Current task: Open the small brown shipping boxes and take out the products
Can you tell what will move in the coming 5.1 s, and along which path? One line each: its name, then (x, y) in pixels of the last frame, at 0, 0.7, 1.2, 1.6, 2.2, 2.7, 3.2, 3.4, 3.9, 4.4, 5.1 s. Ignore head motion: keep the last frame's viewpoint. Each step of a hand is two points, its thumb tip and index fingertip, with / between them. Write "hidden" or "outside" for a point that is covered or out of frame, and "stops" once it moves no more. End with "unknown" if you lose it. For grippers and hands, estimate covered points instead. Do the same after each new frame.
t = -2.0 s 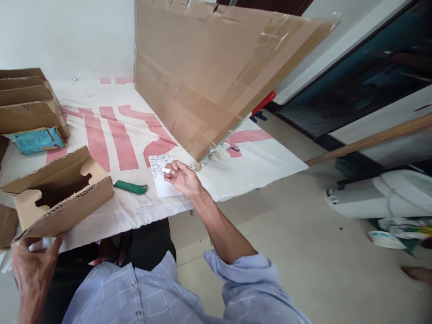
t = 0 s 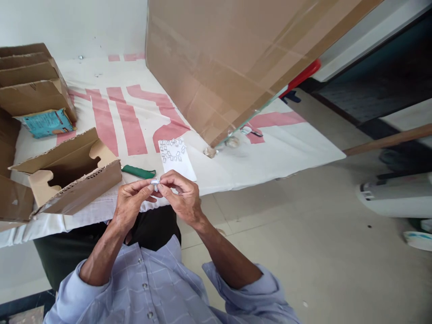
small white sticker: (155, 183) (156, 187) (156, 184) (158, 181) (158, 188) (156, 194) (155, 193) (156, 194) (155, 197) (159, 192) (164, 185)
left hand: (157, 186)/(158, 183) (160, 186)/(155, 191) (158, 181)/(154, 186) (157, 178)/(155, 184) (161, 185)/(157, 189) (159, 188)/(156, 192) (157, 188)/(155, 193) (158, 188)/(156, 193) (159, 191)/(156, 196) (162, 187)/(158, 191) (169, 187)/(164, 191)
right hand: (157, 185)/(159, 190) (158, 185)/(160, 191) (153, 187)/(157, 186) (160, 182)/(161, 186) (177, 161)/(179, 164) (179, 150)/(176, 154) (177, 149)/(173, 150) (176, 149)/(173, 153) (178, 146)/(176, 150) (180, 155)/(179, 166) (163, 186)/(163, 191)

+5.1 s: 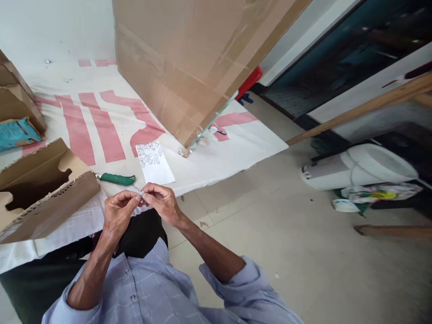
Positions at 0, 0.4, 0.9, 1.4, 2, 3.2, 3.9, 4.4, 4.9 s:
small white sticker: (141, 193) (166, 162) (163, 160) (162, 160) hidden hidden hidden hidden hidden
small brown shipping box: (41, 191) (41, 191) (41, 191) (41, 191) (41, 191) (52, 197) (52, 205) (38, 175) (1, 164)
left hand: (145, 196)/(142, 200) (145, 198)/(142, 195) (154, 202)/(158, 190) (153, 200)/(157, 189) (152, 201)/(156, 193) (114, 238)/(116, 229) (40, 240)/(31, 237) (42, 236)/(27, 229) (54, 238)/(49, 230)
right hand: (140, 195)/(141, 199) (166, 164)/(167, 167) (164, 162)/(165, 164) (164, 161)/(164, 161) (164, 162)/(161, 162) (86, 197)/(77, 164) (87, 217)/(85, 176) (68, 192)/(73, 151) (21, 172)/(24, 147)

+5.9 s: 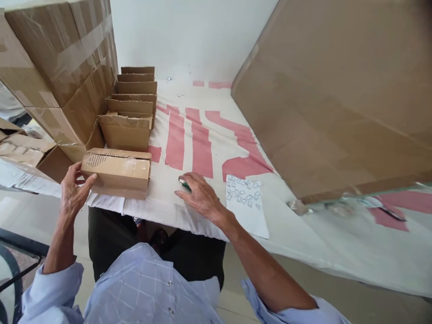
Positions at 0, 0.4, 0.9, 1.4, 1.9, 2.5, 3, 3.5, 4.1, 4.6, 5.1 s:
small brown shipping box: (117, 174) (130, 175) (151, 182) (153, 185) (154, 183) (159, 191) (156, 190) (174, 189) (174, 188) (140, 186) (149, 187)
yellow snack box: hidden hidden hidden hidden (157, 179) (157, 179) (152, 181) (177, 184) (174, 184) (161, 181) (145, 177)
green utility knife: (187, 186) (192, 188) (206, 200) stops
left hand: (95, 175)/(86, 165) (112, 175)/(106, 160) (131, 185)/(126, 175) (137, 189)/(131, 175) (140, 203)/(131, 169) (144, 205)/(132, 166) (143, 208)/(130, 168) (142, 236)/(123, 168) (156, 217)/(142, 165) (115, 201)/(118, 169) (121, 200)/(125, 169)
right hand: (175, 191)/(175, 179) (197, 194)/(194, 191) (192, 175)/(185, 167) (177, 183)/(172, 177) (169, 197)/(165, 175) (172, 227)/(172, 230) (166, 189)/(161, 180) (181, 188)/(180, 180) (178, 188)/(175, 178) unknown

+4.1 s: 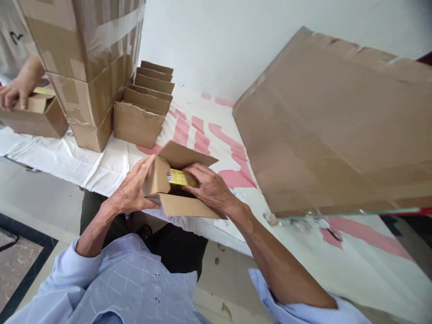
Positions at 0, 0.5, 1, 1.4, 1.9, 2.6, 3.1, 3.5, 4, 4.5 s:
small brown shipping box: (179, 183) (148, 175) (160, 177) (169, 174) (172, 177) (169, 172) stops
yellow snack box: (181, 178) (172, 172) (161, 164) (171, 174) (209, 148) (199, 105) (208, 80) (173, 100) (174, 97) (131, 111)
left hand: (161, 206)/(157, 154) (124, 184)/(127, 156) (130, 185)/(133, 157) (149, 191)/(142, 145) (144, 188)/(142, 147) (183, 113)/(162, 96) (193, 89)/(169, 90) (172, 96)/(158, 111) (178, 103)/(161, 108) (128, 123)/(118, 112)

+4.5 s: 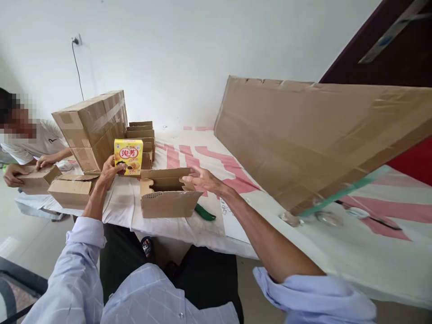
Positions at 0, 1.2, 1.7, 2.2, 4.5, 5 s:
small brown shipping box: (169, 193) (169, 212) (171, 213) (170, 202) hidden (141, 138)
yellow snack box: (128, 157) (133, 166) (140, 155) (146, 145) hidden hidden
green utility knife: (205, 213) hidden hidden hidden (199, 196) (201, 192)
left hand: (127, 164)/(121, 159) (140, 176)/(139, 182) unknown
right hand: (180, 178)/(181, 169) (184, 185)/(182, 190) (187, 184)/(185, 189) (192, 182)/(191, 188) (195, 208)/(194, 201) (196, 206)/(194, 199)

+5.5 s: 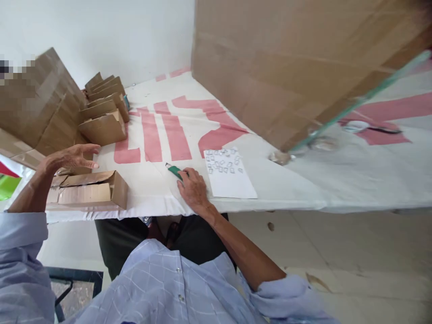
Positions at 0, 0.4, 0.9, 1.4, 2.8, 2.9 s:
small brown shipping box: (92, 191) (96, 193) (131, 200) (133, 199) (134, 195) (134, 195)
left hand: (95, 167)/(97, 150) (83, 207)/(89, 175) (113, 221)/(100, 183) (106, 214)/(99, 201) (115, 201)/(114, 193) (115, 202)/(114, 193)
right hand: (179, 181)/(176, 174) (180, 182)/(176, 174) (181, 175)/(176, 168) (172, 174)/(174, 171) (126, 180)/(128, 186) (126, 180)/(129, 186)

